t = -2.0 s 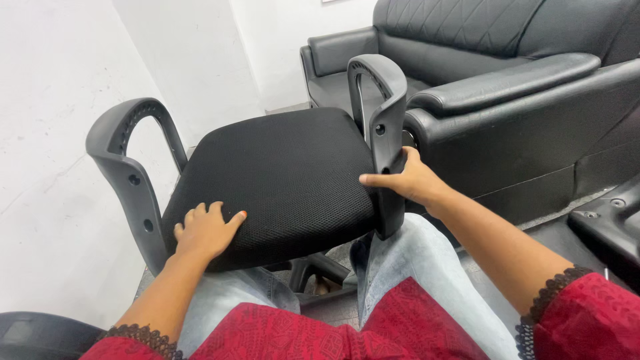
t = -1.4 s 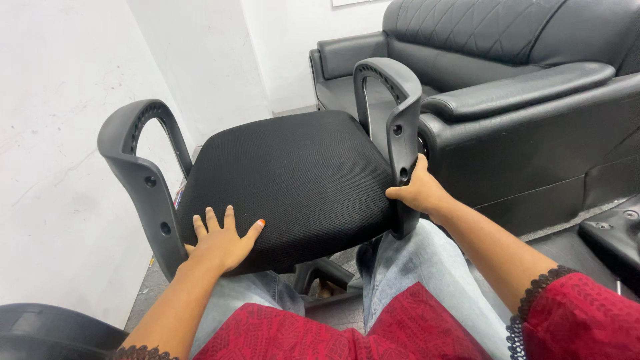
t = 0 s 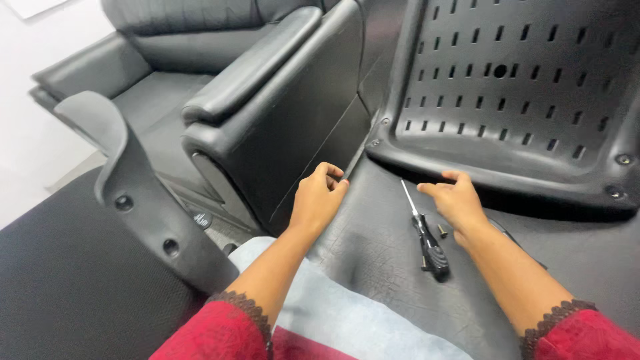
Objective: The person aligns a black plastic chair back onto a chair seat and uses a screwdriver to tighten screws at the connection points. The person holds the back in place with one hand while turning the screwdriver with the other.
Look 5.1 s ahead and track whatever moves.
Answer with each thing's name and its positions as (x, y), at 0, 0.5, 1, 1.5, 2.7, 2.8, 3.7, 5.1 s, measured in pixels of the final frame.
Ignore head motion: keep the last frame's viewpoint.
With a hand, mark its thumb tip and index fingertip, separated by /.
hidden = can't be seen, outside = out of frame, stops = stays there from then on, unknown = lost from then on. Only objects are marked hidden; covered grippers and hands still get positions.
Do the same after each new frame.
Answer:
black slotted plastic chair back: (505, 75) (505, 75) (495, 69) (482, 63) (290, 8) (251, 10) outside outside
left hand: (347, 181)/(340, 176) (417, 167)/(408, 176) (423, 144)/(404, 163) (420, 143)/(411, 153) (249, 139)/(249, 141) (222, 146)/(226, 145) outside outside
right hand: (420, 188)/(444, 175) (494, 153)/(481, 160) (475, 159)/(473, 160) (463, 157)/(465, 157) (321, 133)/(328, 132) (296, 134)/(303, 130) (72, 239)/(81, 233) outside

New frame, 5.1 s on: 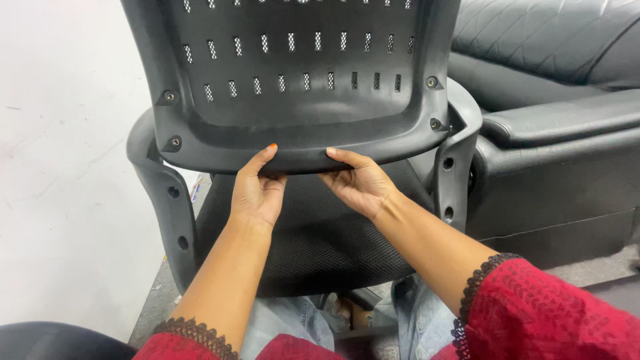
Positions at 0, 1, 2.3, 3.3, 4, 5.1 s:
black slotted plastic chair back: (300, 40) (301, 94) (297, 116) (304, 123) stops
left hand: (270, 148)/(268, 147) (282, 211)/(277, 205) (285, 219)/(280, 217) (306, 217)/(314, 216) (451, 257)/(453, 258) outside
right hand: (331, 149)/(328, 149) (338, 207)/(336, 205) (344, 209)/(341, 210) (353, 216)/(344, 217) (474, 267)/(470, 256) outside

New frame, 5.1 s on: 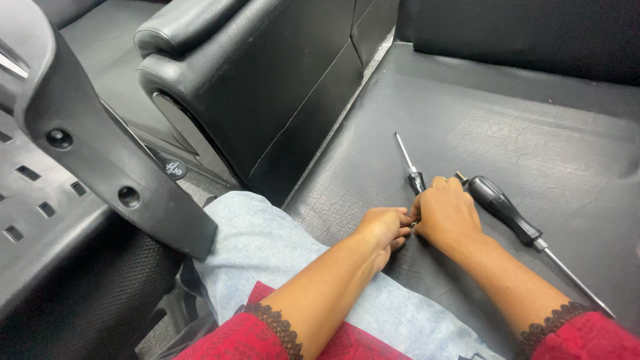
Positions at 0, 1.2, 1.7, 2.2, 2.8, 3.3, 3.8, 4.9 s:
black slotted plastic chair back: (35, 195) (35, 195) (35, 195) (35, 195) (35, 195) outside outside outside
small metal screw: (413, 224) (283, 247) outside hidden hidden outside outside outside
left hand: (405, 218)/(407, 210) (291, 226)/(293, 207) outside/(0, 317) outside outside unknown
right hand: (418, 229)/(417, 220) (303, 224)/(306, 215) (2, 332)/(12, 312) outside outside outside outside outside

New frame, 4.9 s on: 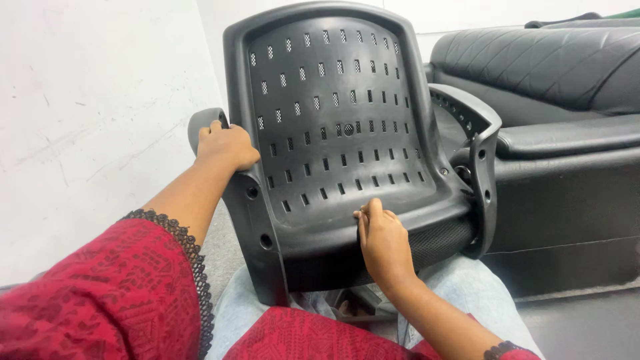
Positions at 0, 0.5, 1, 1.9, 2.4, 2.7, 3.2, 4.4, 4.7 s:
black slotted plastic chair back: (338, 128) (341, 124) (344, 119) (349, 112) (349, 113) (351, 111) (356, 105) (363, 102) (358, 110)
small metal screw: (359, 213) (360, 214) (364, 214) (269, 191) (276, 193) (278, 193) hidden hidden hidden
left hand: (248, 155)/(228, 134) (259, 127)/(224, 115) (251, 116)/(221, 124) (261, 122)/(228, 107) (263, 122)/(228, 108) (264, 122)/(229, 109) (267, 112)/(236, 96) (275, 89)/(259, 70) (275, 95)/(267, 83)
right hand: (359, 215)/(366, 215) (361, 219)/(367, 221) (366, 221)/(369, 221) (270, 197)/(269, 190) (278, 198)/(280, 193) (279, 192)/(293, 173) (280, 187)/(281, 167) (281, 187)/(283, 179) (285, 191)/(284, 185)

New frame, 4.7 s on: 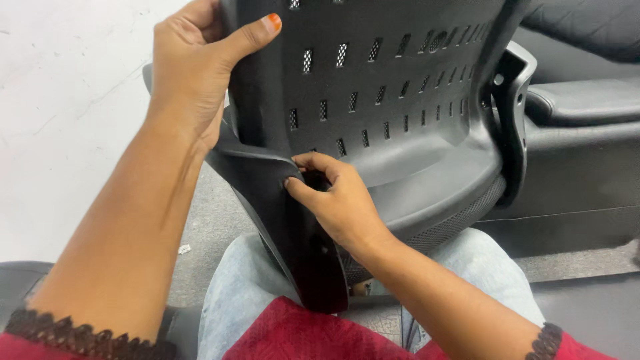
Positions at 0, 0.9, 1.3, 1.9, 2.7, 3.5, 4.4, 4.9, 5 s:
black slotted plastic chair back: (390, 60) (366, 85) (364, 98) (362, 104) (359, 112) (353, 115) (358, 117) (357, 115) (354, 114)
left hand: (276, 30)/(263, 5) (261, 107)/(261, 46) (264, 102)/(260, 67) unknown
right hand: (286, 183)/(284, 170) (292, 174)/(292, 161) (296, 173)/(293, 162) (304, 179)/(303, 166) stops

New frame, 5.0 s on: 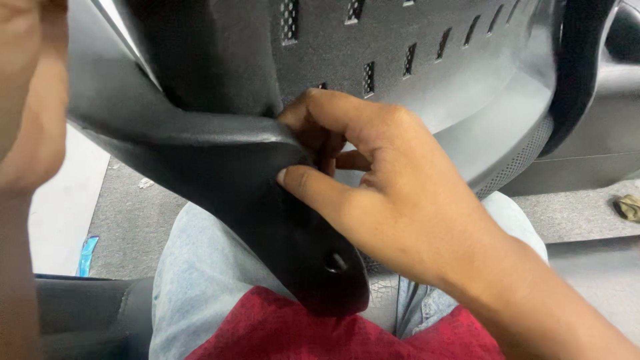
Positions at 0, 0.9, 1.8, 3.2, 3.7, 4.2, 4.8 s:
black slotted plastic chair back: (380, 45) outside outside outside outside outside outside
left hand: (121, 8)/(152, 7) (237, 166)/outside (235, 167)/outside (194, 163)/(98, 31) (238, 178)/(134, 37) (229, 122)/(208, 124) (225, 97)/(223, 137)
right hand: (288, 181)/(282, 150) (273, 170)/(292, 130) (248, 181)/(273, 149) (269, 310)/(273, 179) (380, 325)/(389, 196) (585, 302)/(616, 251) outside

